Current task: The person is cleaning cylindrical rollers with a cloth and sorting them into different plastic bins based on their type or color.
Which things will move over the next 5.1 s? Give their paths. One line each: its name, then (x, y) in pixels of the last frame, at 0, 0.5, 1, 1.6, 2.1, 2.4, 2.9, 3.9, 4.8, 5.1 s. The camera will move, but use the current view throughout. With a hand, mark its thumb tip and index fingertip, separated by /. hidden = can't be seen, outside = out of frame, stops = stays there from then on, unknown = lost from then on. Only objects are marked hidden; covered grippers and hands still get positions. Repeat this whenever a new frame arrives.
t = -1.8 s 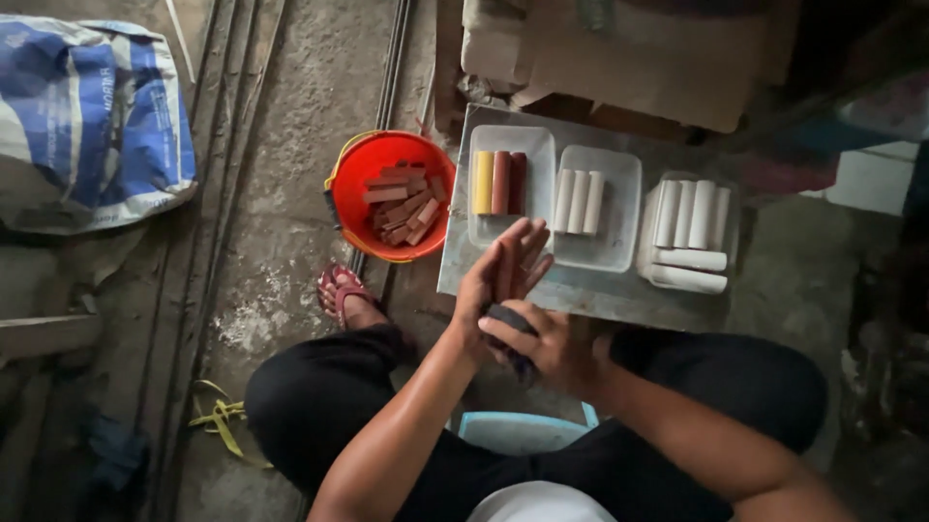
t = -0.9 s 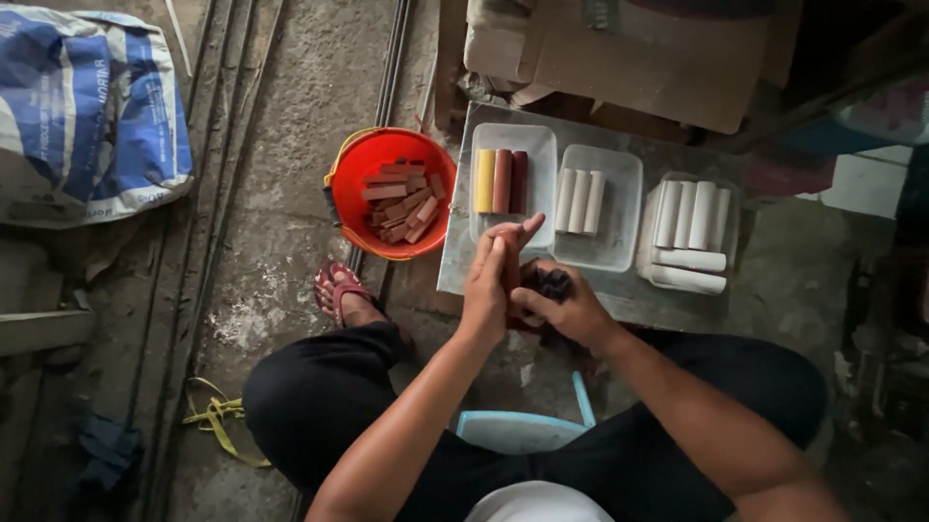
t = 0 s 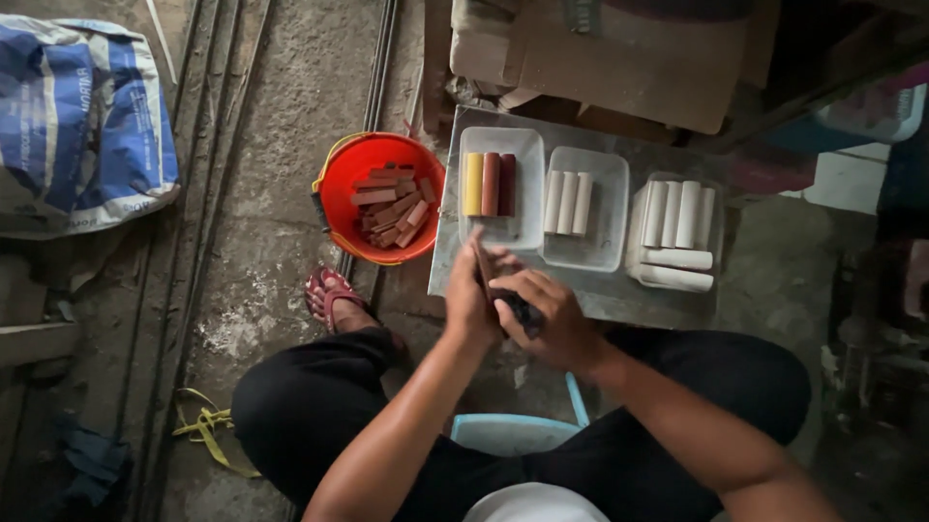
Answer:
reddish-brown roller: (483, 268) (520, 247) (555, 231) (544, 250) (544, 240) (544, 197) (508, 178) (512, 186) stops
maroon and beige cloth: (518, 310) (541, 299) (548, 294) (543, 310) (538, 310) (542, 325) (534, 316) (516, 296) (511, 367) (521, 381)
left hand: (470, 247)/(479, 228) (503, 243)/(504, 228) (543, 274)/(543, 266) (550, 303)/(543, 293) (544, 314)/(537, 301) (547, 325)/(539, 312) (548, 322)/(534, 313) (528, 295)/(511, 298) (392, 211)/(398, 194) (401, 194)/(389, 186)
right hand: (492, 300)/(486, 284) (521, 263)/(522, 265) (544, 253)/(570, 200) (544, 297)/(542, 248) (562, 265)/(549, 241) (558, 211)/(547, 195) (514, 191)/(506, 179) (511, 316)/(509, 281) (533, 390)/(492, 349) (522, 383)/(495, 355)

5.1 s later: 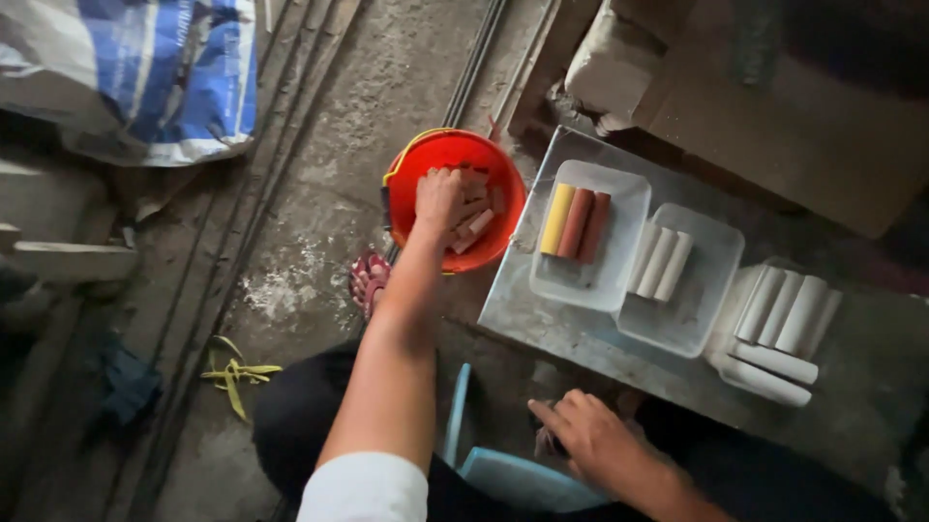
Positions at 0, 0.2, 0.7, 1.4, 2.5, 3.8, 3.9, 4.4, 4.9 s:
maroon and beige cloth: (552, 439) (551, 439) (548, 430) (552, 424) (628, 357) (584, 373) (591, 348) (577, 381) (566, 395)
white roller: hidden hidden (478, 183) (446, 183) (586, 374) (568, 359) (569, 367) (570, 348) (563, 348)
left hand: (467, 196)/(457, 184) (486, 200)/(475, 183) (487, 196)/(474, 182) (450, 172)/(455, 152) (551, 322)/(619, 299) (502, 311)/(595, 302) (508, 315)/(598, 305) (508, 312)/(583, 299) (500, 311)/(572, 291)
right hand: (552, 440)/(530, 403) (561, 450)/(530, 406) (561, 438)/(530, 400) (558, 449)/(546, 407) (624, 345)/(653, 322) (565, 379)/(575, 348) (580, 359)/(594, 332) (567, 378)/(577, 344) (554, 399)/(565, 361)

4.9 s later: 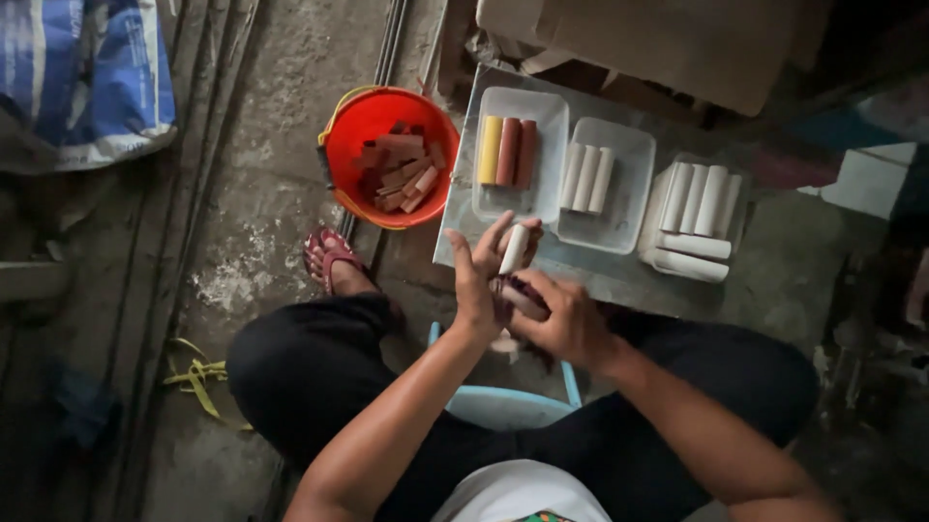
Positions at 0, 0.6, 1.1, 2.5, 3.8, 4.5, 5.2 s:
maroon and beige cloth: (518, 302) (541, 255) (527, 302) (587, 258) (557, 269) (572, 272) (580, 265)
left hand: (446, 235)/(510, 210) (457, 239)/(531, 217) (452, 238)/(519, 210) (460, 222)/(541, 221) (506, 219)/(521, 206) (542, 250)/(544, 253) (545, 251)/(547, 249)
right hand: (509, 309)/(513, 271) (528, 272)/(535, 242) (514, 294)/(516, 266) (578, 247)/(592, 218) (555, 279)/(572, 220) (577, 258)/(589, 240) (572, 260)/(583, 242)

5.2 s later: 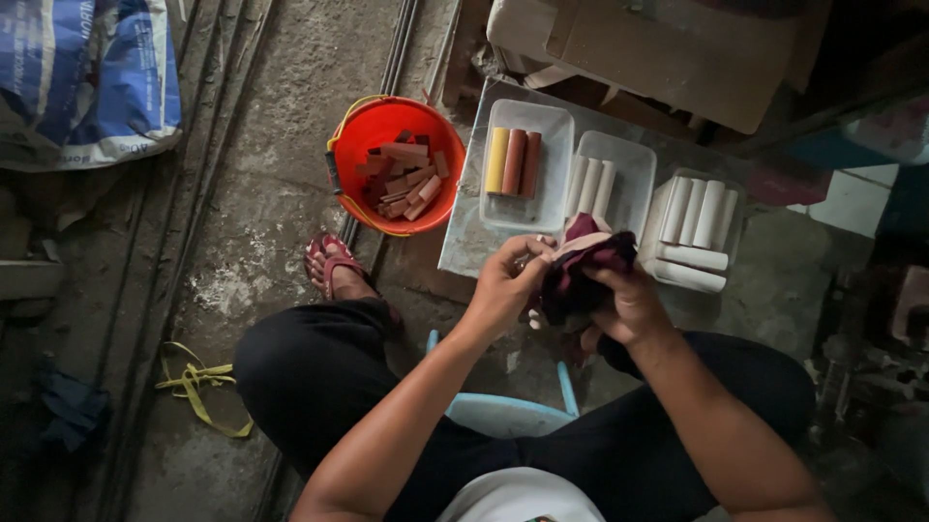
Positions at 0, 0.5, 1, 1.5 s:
maroon and beige cloth: (584, 270) (605, 265) (564, 264) (549, 269)
left hand: (550, 256)/(551, 254) (498, 223)/(537, 217) (469, 221)/(540, 219) (476, 238)/(531, 213)
right hand: (576, 265)/(586, 248) (622, 251)/(601, 258) (541, 279)/(565, 240) (538, 291)/(552, 260)

